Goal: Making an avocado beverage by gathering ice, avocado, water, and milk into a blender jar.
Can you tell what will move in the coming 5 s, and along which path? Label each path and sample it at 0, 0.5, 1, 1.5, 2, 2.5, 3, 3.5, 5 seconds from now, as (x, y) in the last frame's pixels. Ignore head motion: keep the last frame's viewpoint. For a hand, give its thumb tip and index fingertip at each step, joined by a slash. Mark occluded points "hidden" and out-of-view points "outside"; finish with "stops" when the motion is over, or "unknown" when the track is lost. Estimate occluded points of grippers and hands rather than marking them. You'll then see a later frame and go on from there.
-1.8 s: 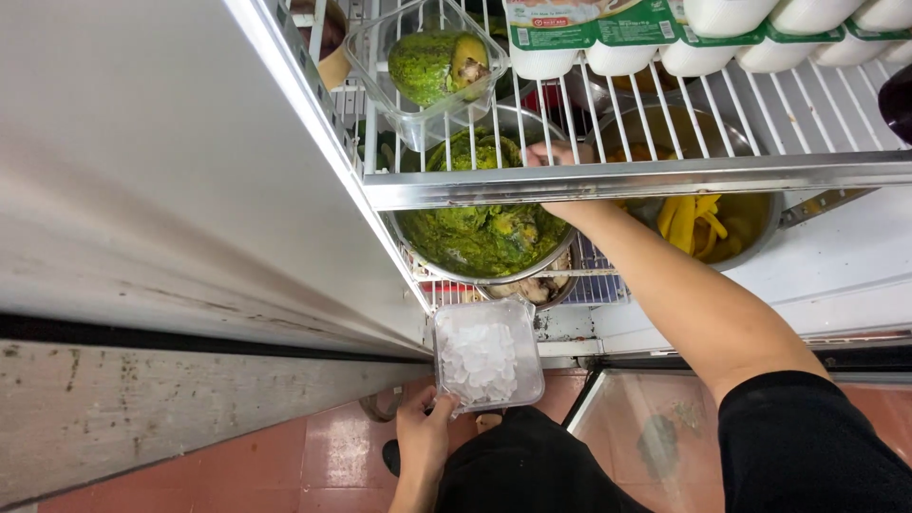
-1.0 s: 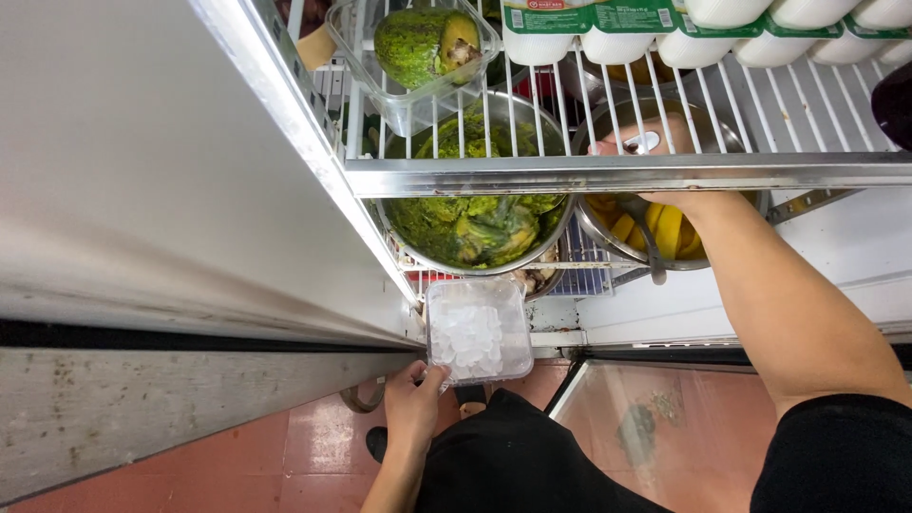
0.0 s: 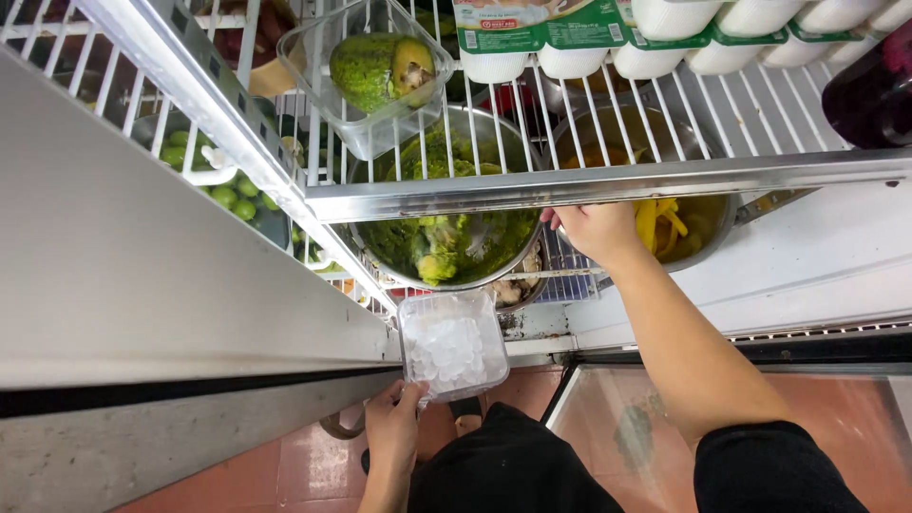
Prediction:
clear blender jar: (452, 345) (460, 345) (456, 340) (453, 341) (453, 344) (453, 344) (457, 352) (468, 380) outside
metal serving spoon: (549, 214) (536, 218) (530, 224) (483, 235) (475, 243) (484, 233) (555, 225) (527, 258) hidden
large avocado chunk: (445, 242) (453, 243) (439, 242) (428, 242) (423, 245) (435, 235) (472, 281) (487, 343) outside
left hand: (420, 383)/(426, 393) (426, 381)/(427, 401) (423, 380)/(422, 402) (420, 382)/(420, 404) (419, 381)/(423, 391) (416, 378)/(421, 389) (419, 375)/(417, 387) (442, 402)/(427, 422) outside
right hand: (544, 193)/(541, 196) (535, 194)/(534, 212) (511, 215)/(507, 221) (512, 189)/(503, 193) (486, 214)/(479, 207) (537, 185)/(527, 188) (573, 188)/(565, 208) (508, 268)/(516, 283) unknown

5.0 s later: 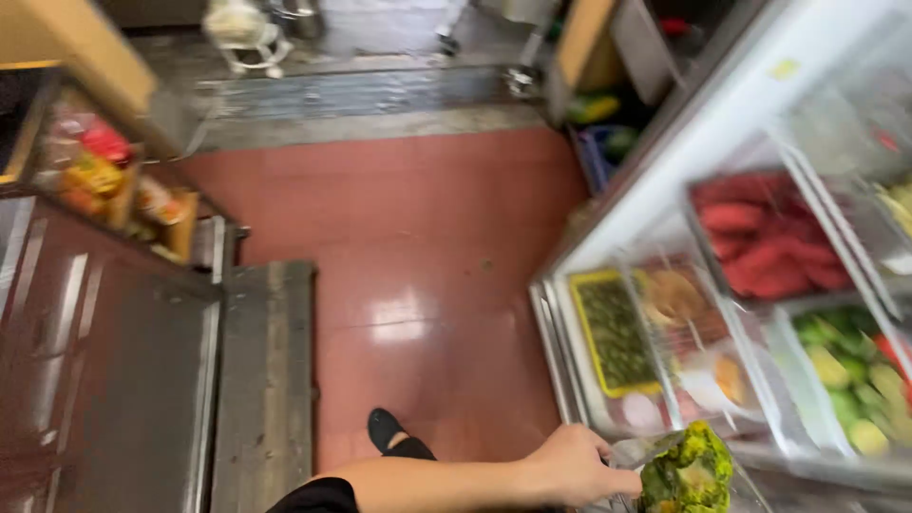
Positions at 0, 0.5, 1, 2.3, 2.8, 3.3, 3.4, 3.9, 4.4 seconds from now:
clear blender jar: (681, 482) (160, 299) outside outside outside outside outside outside outside
large avocado chunk: (687, 473) (141, 301) outside outside outside outside outside outside outside
left hand: (629, 488)/(598, 476) (149, 355)/(152, 361) outside outside outside outside outside outside outside

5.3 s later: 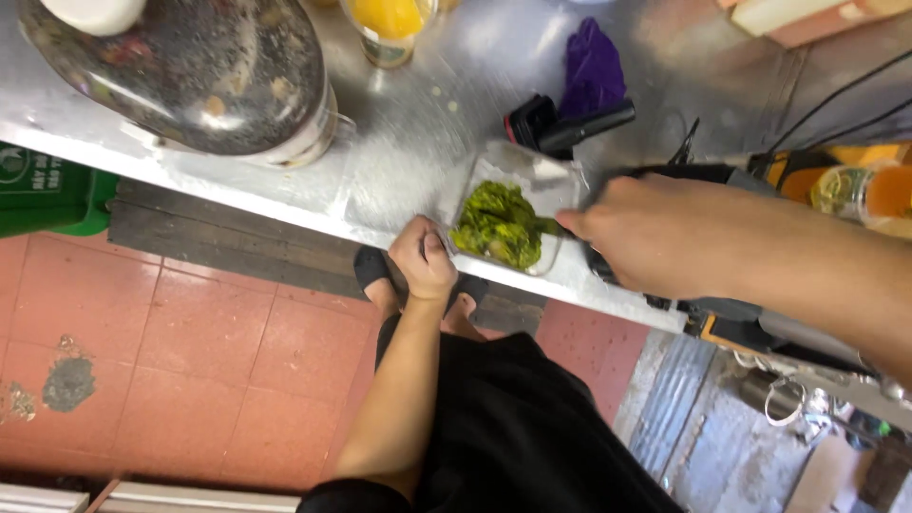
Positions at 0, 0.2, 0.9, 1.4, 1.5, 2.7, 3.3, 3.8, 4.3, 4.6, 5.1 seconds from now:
clear blender jar: (516, 209) (518, 216) (545, 244) (554, 240) (556, 244) (564, 261) (549, 254) stops
large avocado chunk: (497, 224) (506, 232) (524, 260) (545, 258) (548, 258) (552, 261) (534, 253) (537, 252) (544, 241) (548, 234) (409, 236)
black-handled knife: (549, 227) (540, 228) (589, 283) (613, 296) (619, 300) (591, 316) (575, 312) (566, 312) (563, 305) (566, 301) (482, 298)
left hand: (431, 225)/(435, 235) (439, 233)/(442, 235) (463, 244)/(464, 243) (492, 258)/(482, 261) (497, 264)/(486, 258) (507, 272)/(510, 248) (482, 265)/(493, 242) (513, 274)/(508, 232) (546, 269)/(523, 241) (546, 261)/(518, 238) (409, 264)/(356, 234)
right hand: (634, 253)/(563, 212) (587, 239)/(559, 225) (625, 304)/(598, 274) (659, 323)/(630, 287) (661, 326)/(635, 294) (635, 342)/(619, 307) (614, 346)/(603, 312) (608, 345)/(593, 308) (603, 346)/(594, 307) (603, 348)/(597, 305) (519, 345)/(505, 294)

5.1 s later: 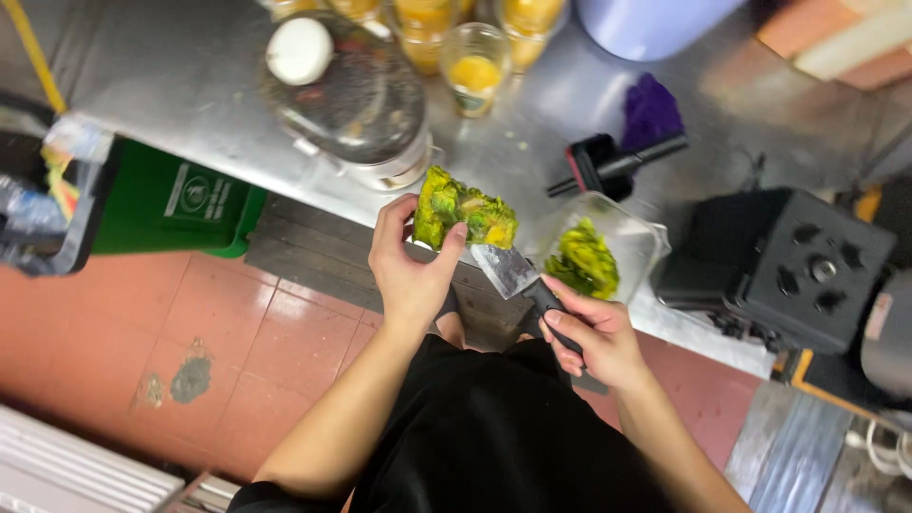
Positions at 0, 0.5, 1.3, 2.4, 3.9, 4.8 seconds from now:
large avocado chunk: (463, 212) (311, 367) outside outside hidden hidden
black-handled knife: (524, 282) (402, 375) outside outside (722, 239) (678, 104)
left hand: (460, 226)/(423, 200) (311, 395)/(279, 392) outside outside (468, 322)/(461, 295) (630, 97)/(630, 78)
right hand: (553, 320)/(543, 276) (448, 378)/(417, 350) outside outside (671, 290)/(695, 276) (647, 162)/(665, 151)

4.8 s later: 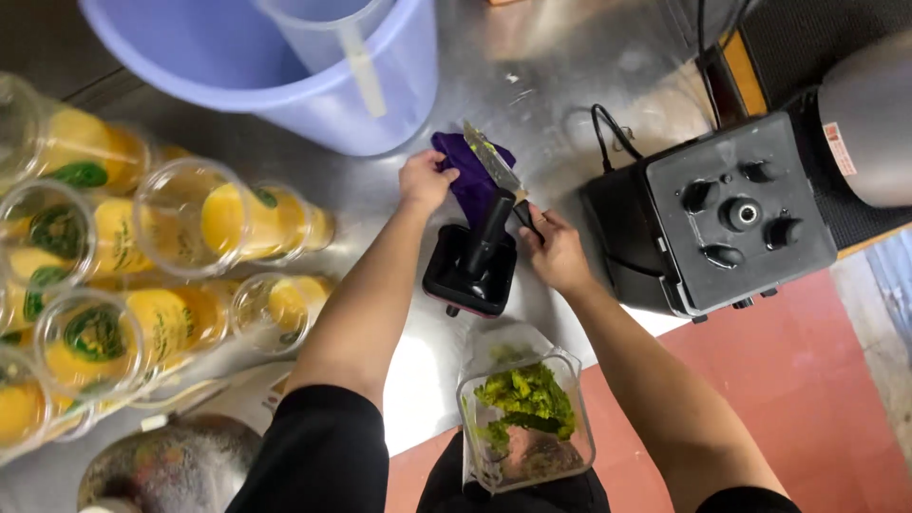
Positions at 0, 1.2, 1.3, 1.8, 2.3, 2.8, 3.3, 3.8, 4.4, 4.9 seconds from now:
clear blender jar: (524, 413) (524, 413) (524, 413) (533, 401) (423, 370) (363, 220) (354, 203) (351, 192) (388, 194) (388, 215)
cut avocado portion: (527, 400) (527, 400) (527, 400) (532, 392) (439, 378) (381, 232) (377, 207) (379, 201) (414, 206) (408, 223)
black-handled knife: (500, 174) (536, 217) (535, 219) (544, 234) stops
purple cloth: (470, 168) (456, 200) stops
clear plastic measuring cup: (331, 36) (331, 36) (331, 36) (331, 36) (331, 36) (390, 9) (356, 16) outside outside outside
left hand: (459, 177)/(443, 159) (403, 219)/(388, 192) (390, 302)/(385, 297) (522, 476)/(507, 457) (412, 472)/(397, 477) (359, 321)/(339, 337) (356, 294)/(340, 316) (353, 298)/(335, 306) (400, 297)/(378, 293) (396, 305)/(383, 304)
right hand: (524, 236)/(529, 210) (561, 278)/(561, 249) (568, 302)/(564, 279) (555, 238)/(547, 226) (341, 23)/outside (414, 5)/outside (415, 154)/(420, 175) (410, 15)/(425, 18) outside outside

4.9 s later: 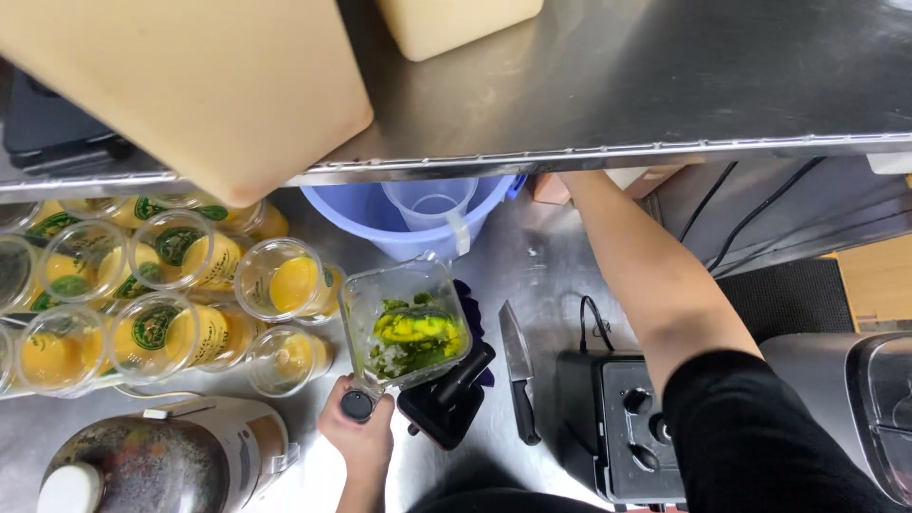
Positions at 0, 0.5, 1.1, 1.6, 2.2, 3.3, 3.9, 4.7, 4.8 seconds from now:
clear blender jar: (406, 322) (387, 324) (388, 331) stops
cut avocado portion: (418, 333) (397, 331) stops
clear plastic measuring cup: (432, 207) (442, 196) (454, 195) (419, 200) hidden (361, 278) (329, 312) (323, 301) (332, 310)
blue plastic bucket: (406, 214) (406, 214) (406, 215) (436, 218) (437, 232) (412, 193) stops
left hand: (383, 393)/(374, 388) (380, 383)/(369, 384) (361, 204)/(323, 206) (374, 253)/(338, 189) (368, 251)/(334, 178) (337, 226)/(311, 140) (339, 227)/(308, 140) stops
right hand: (545, 112)/(548, 109) (461, 232)/(474, 231) (498, 175)/(506, 163) (473, 192)/(467, 176) (430, 213)/(432, 210) (431, 225)/(411, 211) (388, 264)/(369, 255) (362, 354)/(346, 348) (396, 341)/(355, 332)

